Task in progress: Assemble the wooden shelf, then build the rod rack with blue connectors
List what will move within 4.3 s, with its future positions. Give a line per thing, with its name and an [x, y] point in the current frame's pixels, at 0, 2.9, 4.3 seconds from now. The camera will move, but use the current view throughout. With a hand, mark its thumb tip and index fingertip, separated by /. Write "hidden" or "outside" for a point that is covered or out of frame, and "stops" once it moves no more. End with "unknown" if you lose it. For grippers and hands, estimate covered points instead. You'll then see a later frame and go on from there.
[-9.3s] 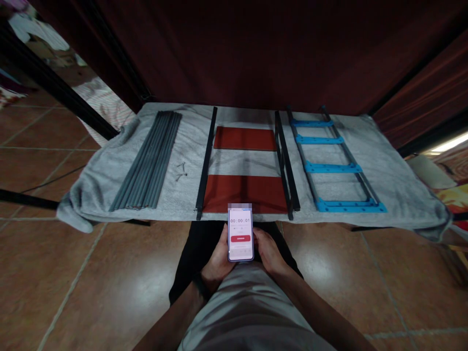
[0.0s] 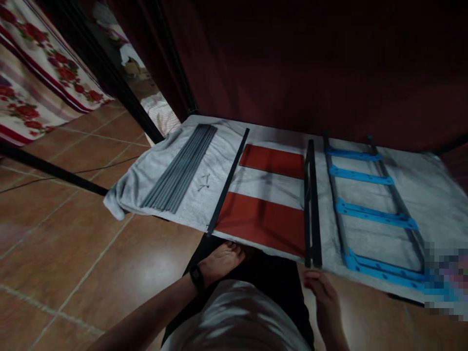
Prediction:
large red-brown wooden board: [262, 222] [256, 225] [254, 234]
black metal side frame: [229, 180] [218, 177] hidden
right hand: [315, 280]/[310, 278] [255, 211]/[259, 206] [303, 244]/[290, 236]

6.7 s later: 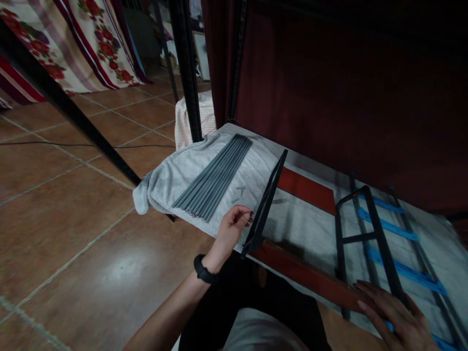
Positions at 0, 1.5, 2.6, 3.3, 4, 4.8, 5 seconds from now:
large red-brown wooden board: [307, 276] [308, 290] [314, 291] [322, 292] [322, 294] [316, 291] [319, 292]
small metal screw: [251, 213] [246, 238] [251, 240] stops
left hand: [248, 214]/[251, 213] [240, 237]/[242, 234] [245, 238]/[247, 234] [249, 238]/[251, 234] [253, 242]/[253, 236] [256, 244]/[257, 239] [257, 244]/[258, 240]
right hand: [379, 320]/[356, 304] [274, 259]/[260, 234] [274, 259]/[260, 233] [272, 258]/[259, 242] [273, 258]/[258, 238] [272, 257]/[259, 244] [272, 256]/[259, 246]

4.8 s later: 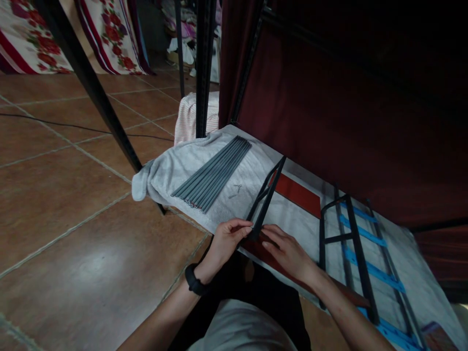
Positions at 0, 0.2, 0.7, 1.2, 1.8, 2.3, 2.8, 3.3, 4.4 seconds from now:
large red-brown wooden board: [301, 272] [304, 273] [311, 274] [315, 274] [316, 275] [316, 275] [316, 275] [316, 274] [313, 277]
right hand: [266, 244]/[255, 233] [266, 243]/[255, 234] [267, 242]/[263, 242] [268, 241]/[264, 240] [273, 246]/[269, 243] [273, 245]/[269, 246] [273, 245]/[270, 245] [273, 245]/[269, 245] [273, 245]/[267, 242]

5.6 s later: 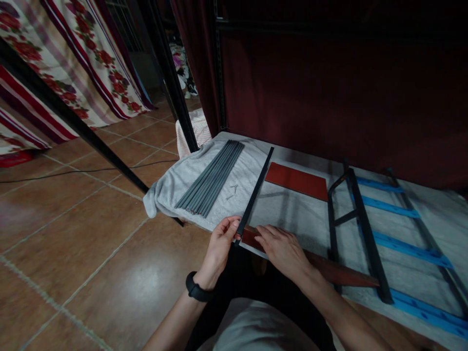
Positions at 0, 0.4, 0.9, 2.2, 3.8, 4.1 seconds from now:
left hand: [240, 221]/[242, 221] [240, 223]/[242, 223] [239, 222]/[241, 225] [235, 237]/[236, 241] stops
right hand: [258, 238]/[256, 236] [257, 238]/[255, 233] [256, 239]/[254, 229] [252, 238]/[238, 220] stops

